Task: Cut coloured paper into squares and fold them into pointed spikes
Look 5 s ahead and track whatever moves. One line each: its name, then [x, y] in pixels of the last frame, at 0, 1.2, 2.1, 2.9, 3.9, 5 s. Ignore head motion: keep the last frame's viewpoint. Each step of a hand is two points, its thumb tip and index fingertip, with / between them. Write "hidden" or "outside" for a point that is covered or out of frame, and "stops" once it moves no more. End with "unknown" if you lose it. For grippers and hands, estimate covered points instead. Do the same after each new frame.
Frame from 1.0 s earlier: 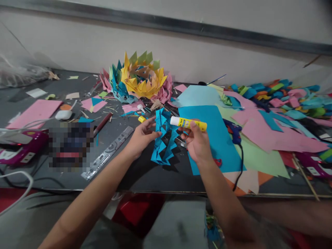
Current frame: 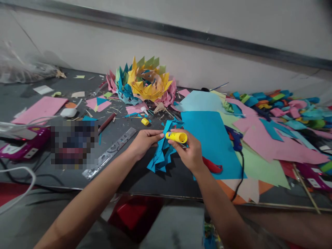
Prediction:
yellow glue stick: [177, 137] [186, 133] [180, 142] [181, 140] [182, 132] [180, 132]
left hand: [168, 136]/[167, 132] [165, 133]/[163, 128] [168, 133]/[162, 138] [167, 134]/[162, 134] [162, 131]/[165, 129] [158, 126]/[160, 130]
right hand: [170, 141]/[172, 132] [181, 134]/[183, 128] [178, 139]/[176, 135] [181, 137]/[179, 133] [183, 135]/[192, 127] [179, 137]/[188, 131]

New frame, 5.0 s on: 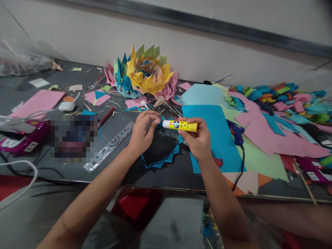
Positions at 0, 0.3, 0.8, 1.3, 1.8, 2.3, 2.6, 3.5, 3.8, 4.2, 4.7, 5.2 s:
blue spiked paper crown: [161, 145] [161, 146] [161, 146] [161, 146] [168, 147] stops
yellow glue stick: [180, 126] [181, 125] [178, 129] [179, 128] [164, 133] [167, 142] [168, 140] [168, 141] [168, 140] [168, 139] [168, 136] [169, 139]
left hand: [158, 119]/[159, 124] [154, 118]/[157, 124] [166, 124]/[168, 122] [159, 121]/[167, 119] [163, 124]/[169, 127] [173, 133]/[174, 138] [175, 138]/[175, 137] [175, 137]/[175, 138] [174, 136]/[174, 136] [175, 138]/[173, 135] stops
right hand: [180, 131]/[189, 124] [181, 130]/[191, 124] [176, 135]/[185, 130] [177, 135]/[188, 130] [170, 143]/[175, 142] [177, 135]/[175, 133] [177, 137]/[174, 131] [178, 138]/[172, 132] [177, 134]/[177, 130] [176, 131]/[176, 130] [178, 131]/[176, 131] [181, 133]/[181, 136]

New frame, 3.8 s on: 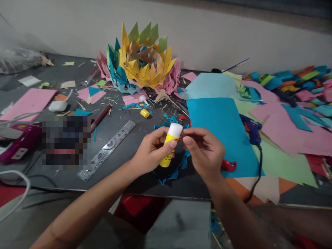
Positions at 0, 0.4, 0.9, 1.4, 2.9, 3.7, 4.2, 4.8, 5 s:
yellow glue stick: [171, 145] [171, 143] [171, 138] [172, 142] [170, 142] [169, 143] stops
left hand: [179, 142]/[178, 140] [180, 143]/[178, 137] [177, 142]/[175, 133] [177, 143]/[176, 135] [177, 137]/[178, 136] [175, 134]/[178, 140] [174, 135]/[182, 140] [172, 133]/[179, 142] [173, 134]/[177, 143]
right hand: [182, 138]/[183, 132] [181, 134]/[181, 132] [183, 134]/[180, 133] [187, 135]/[187, 140] [186, 131]/[182, 134] [188, 131]/[185, 133] [190, 130]/[189, 132] [188, 133]/[184, 127] [183, 134]/[182, 130]

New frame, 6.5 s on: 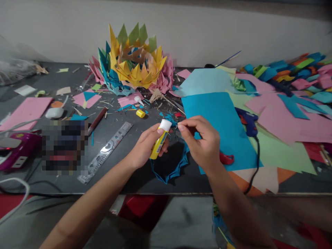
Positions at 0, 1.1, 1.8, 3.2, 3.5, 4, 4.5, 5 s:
left hand: [164, 129]/[170, 133] [173, 135]/[174, 135] [173, 135]/[176, 133] [171, 134]/[177, 134] [170, 134]/[177, 135] [170, 135]/[177, 136] [167, 132]/[175, 138] [168, 133]/[174, 140]
right hand: [181, 127]/[178, 129] [180, 129]/[179, 134] [173, 131]/[173, 130] [175, 131]/[174, 131] [174, 131]/[173, 129] [172, 131]/[173, 128] [175, 130]/[172, 128] [177, 127]/[173, 130]

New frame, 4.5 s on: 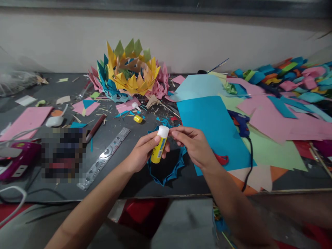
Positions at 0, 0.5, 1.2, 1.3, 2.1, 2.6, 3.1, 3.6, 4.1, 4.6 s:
yellow glue stick: [160, 145] [161, 144] [160, 146] [160, 147] [159, 146] [152, 142] [160, 148] [155, 148] stops
left hand: [163, 136]/[170, 142] [164, 137]/[170, 144] [162, 136]/[168, 146] [162, 136]/[169, 147] [162, 136]/[172, 142] [153, 128]/[167, 137] [161, 136]/[168, 151] [158, 132]/[170, 150] [157, 132]/[171, 154] [159, 133]/[173, 155]
right hand: [170, 134]/[167, 132] [171, 132]/[168, 135] [173, 133]/[170, 133] [174, 133]/[170, 134] [183, 129]/[179, 132] [174, 131]/[175, 128] [166, 139]/[169, 144] [171, 134]/[166, 138] [168, 139]/[168, 136] [175, 134]/[171, 135]

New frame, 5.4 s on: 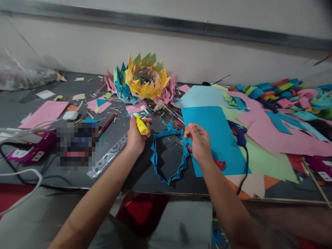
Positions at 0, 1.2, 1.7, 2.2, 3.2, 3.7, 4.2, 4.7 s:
yellow glue stick: [141, 125] [149, 121] stops
red utility knife: [216, 163] [216, 163] [216, 163] [216, 163] [216, 163] [216, 163] [205, 156] [233, 148]
left hand: [134, 111]/[151, 119] [148, 124]/[147, 115] unknown
right hand: [189, 124]/[185, 134] [180, 128]/[179, 128] [188, 122]/[182, 122] [182, 126]/[185, 130] [232, 210]/[225, 212] [227, 198]/[224, 206] [211, 163]/[215, 150] [228, 168]/[233, 167]

